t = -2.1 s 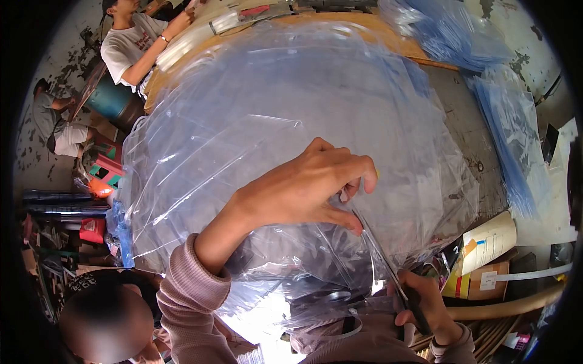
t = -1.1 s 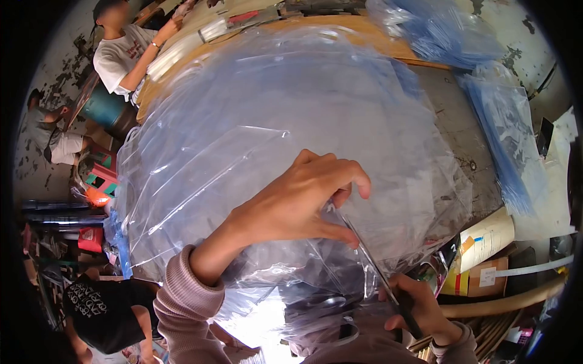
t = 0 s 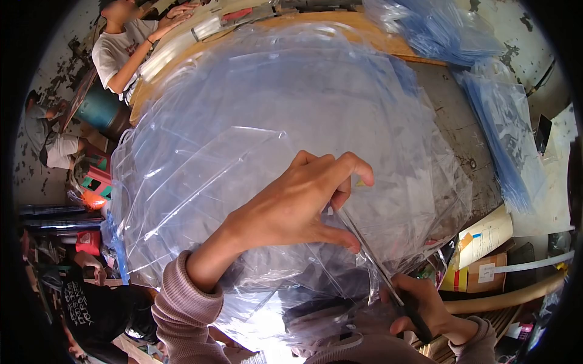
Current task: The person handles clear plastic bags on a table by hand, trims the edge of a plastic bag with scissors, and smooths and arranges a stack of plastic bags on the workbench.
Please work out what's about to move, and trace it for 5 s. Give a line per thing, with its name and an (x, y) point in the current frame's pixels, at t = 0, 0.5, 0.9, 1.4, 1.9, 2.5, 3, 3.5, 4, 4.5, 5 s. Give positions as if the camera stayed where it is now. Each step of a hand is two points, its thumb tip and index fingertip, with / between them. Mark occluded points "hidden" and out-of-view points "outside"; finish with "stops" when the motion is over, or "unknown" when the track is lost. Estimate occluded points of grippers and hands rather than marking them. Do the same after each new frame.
black-handled scissors: (384, 280) (383, 275) (386, 277) (401, 288) (429, 172) (424, 162) stops
clear plastic bag: (260, 229) (252, 227) (249, 228) (247, 245) (262, 242) (295, 241) (330, 218) (327, 215) (326, 212) (325, 218) (324, 219)
left hand: (352, 250)/(368, 185) (331, 226)/(329, 192) (339, 212)/(329, 205) (342, 230)/(337, 222) (338, 233)/(343, 228) (378, 231)/(388, 224) (413, 245)/(428, 227) (418, 287)/(430, 223) (398, 287)/(415, 226) (400, 291)/(396, 288) (402, 292)/(392, 292)
right hand: (376, 338)/(383, 300) (383, 331)/(383, 296) (387, 332)/(383, 296) (409, 326)/(397, 298) (427, 227)/(447, 181) (391, 261)/(403, 243) (421, 249)/(434, 240) (419, 261)/(416, 250) (415, 268)/(412, 258) (420, 273)/(420, 249) (419, 279)/(416, 264)

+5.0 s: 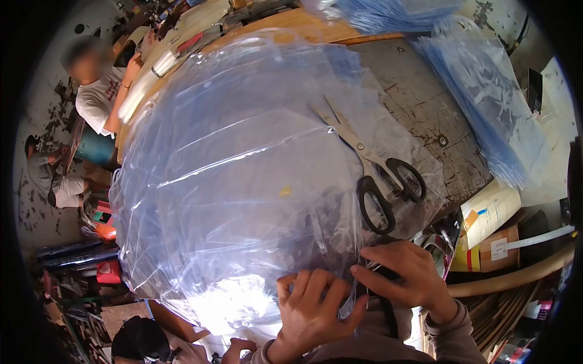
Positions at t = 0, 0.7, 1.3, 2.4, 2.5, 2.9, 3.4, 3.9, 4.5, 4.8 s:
clear plastic bag: (260, 229) (261, 226) (267, 240) (253, 248) (258, 247) (270, 242) (281, 236) (289, 237) (290, 243) (289, 242)
left hand: (359, 296)/(343, 296) (351, 295)/(342, 295) (329, 319)/(324, 326) (318, 331)/(313, 337) (320, 329)/(314, 336) (325, 328)/(321, 331) (328, 329)/(321, 332) (330, 335)/(325, 333) (337, 339)/(331, 337) (337, 339)/(331, 337)
right hand: (374, 283)/(362, 268) (364, 282)/(360, 273) (388, 161)/(393, 149) (356, 217)/(356, 197) (345, 213)/(343, 196) (358, 197)/(346, 187) (355, 208)/(341, 195) (357, 208)/(348, 198) (366, 216)/(350, 201) (368, 206)/(354, 204)

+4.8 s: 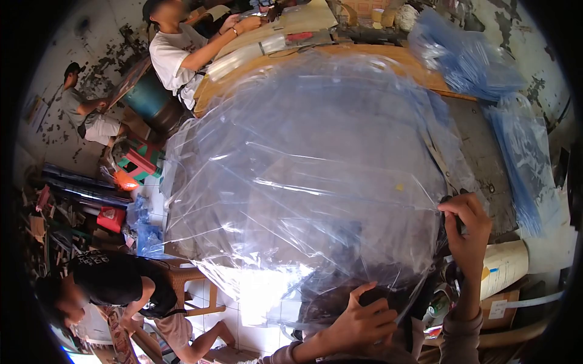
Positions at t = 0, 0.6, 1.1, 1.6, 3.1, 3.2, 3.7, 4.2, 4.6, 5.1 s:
black-handled scissors: (448, 177) (448, 177) (448, 177) (448, 177) (448, 177) (448, 177) (459, 182) (459, 184) (478, 191) (483, 189)
clear plastic bag: (337, 248) (337, 244) (329, 254) (358, 268) (524, 163) stops
clear plastic bag: hidden hidden hidden hidden (284, 166) (287, 168) (287, 179) (316, 183) (329, 168) (361, 168)
left hand: (388, 333)/(386, 329) (383, 333)/(380, 330) (389, 334)/(385, 332) (404, 348)/(406, 343) (333, 221)/(299, 190) (336, 232)/(304, 195) (371, 259)/(365, 215) (395, 259)/(375, 229) (359, 260)/(353, 230) (260, 261)/(225, 240)
right hand: (451, 213)/(446, 208) (489, 197)/(489, 195) (452, 254)/(436, 234) (423, 226)/(432, 192) (540, 223)/(539, 225) (508, 226)/(500, 233) (460, 209)/(470, 188) (461, 213)/(468, 192) (476, 217)/(479, 206) (479, 219)/(481, 212)

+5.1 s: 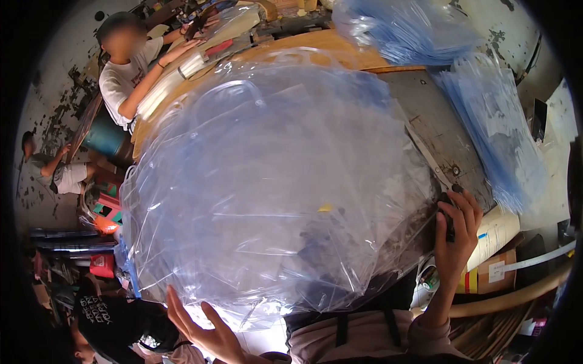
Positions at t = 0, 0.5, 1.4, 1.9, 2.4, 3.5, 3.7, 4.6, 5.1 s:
clear plastic bag: (287, 187) (285, 181) (277, 178) (276, 179) (275, 180) (263, 195) stops
left hand: (203, 302)/(172, 288) (372, 260)/(358, 232) (370, 260)/(360, 241) (365, 263)/(358, 238) (364, 261)/(356, 242) (361, 257)/(354, 242) unknown
right hand: (442, 214)/(443, 207) (392, 243)/(392, 227) (383, 250)/(382, 241) (371, 259)/(380, 243) (367, 251)/(376, 244) (375, 241)/(376, 244) stops

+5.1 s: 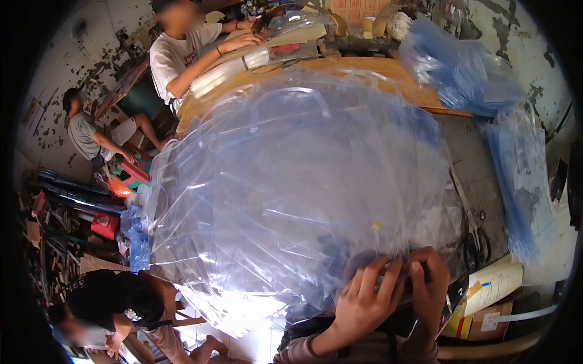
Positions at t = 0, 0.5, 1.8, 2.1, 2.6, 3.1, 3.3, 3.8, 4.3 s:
clear plastic bag: (310, 200) (310, 201) (320, 194) (321, 195) (322, 194) (324, 185) (326, 184) (337, 198) (344, 227)
left hand: (395, 276)/(397, 260) (395, 276)/(397, 262) (394, 277)/(397, 262) (393, 277)/(397, 262) (388, 276)/(398, 258) (368, 287)/(370, 281) (367, 289)/(370, 284) (402, 288)/(401, 280) (449, 309)/(441, 270)
right hand: (411, 263)/(411, 266) (414, 262)/(410, 267) (412, 261)/(409, 266) (410, 262)/(409, 265) (407, 264)/(409, 265) (409, 263)/(410, 267) (420, 258)/(415, 265) (398, 286)/(427, 244) (446, 279)/(446, 254)

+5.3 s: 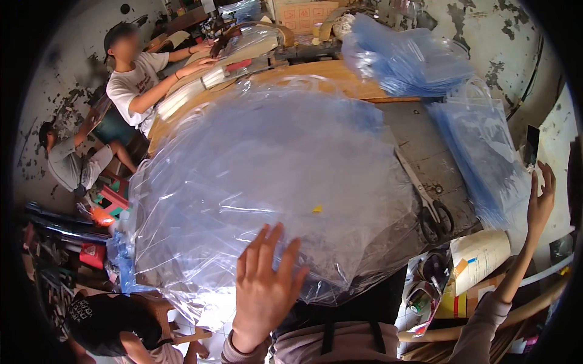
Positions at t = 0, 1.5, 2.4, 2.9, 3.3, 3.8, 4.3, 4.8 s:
clear plastic bag: (296, 187) (313, 169) (337, 187) (334, 191) (335, 191) (330, 188) (332, 182) (335, 187)
left hand: (300, 270)/(294, 243) (249, 236)/(236, 226) (295, 276)/(310, 249) (331, 277)/(298, 252) (326, 276)/(302, 252) (323, 265)/(286, 243) (335, 274)/(299, 248) (269, 293)/(245, 259)
right hand: (537, 175)/(543, 164) (397, 222)/(398, 203) (398, 253)/(398, 238) (332, 282)/(331, 266) (334, 274)/(331, 263) (329, 273)/(327, 267) (335, 276)/(331, 270) (332, 279)/(331, 276)

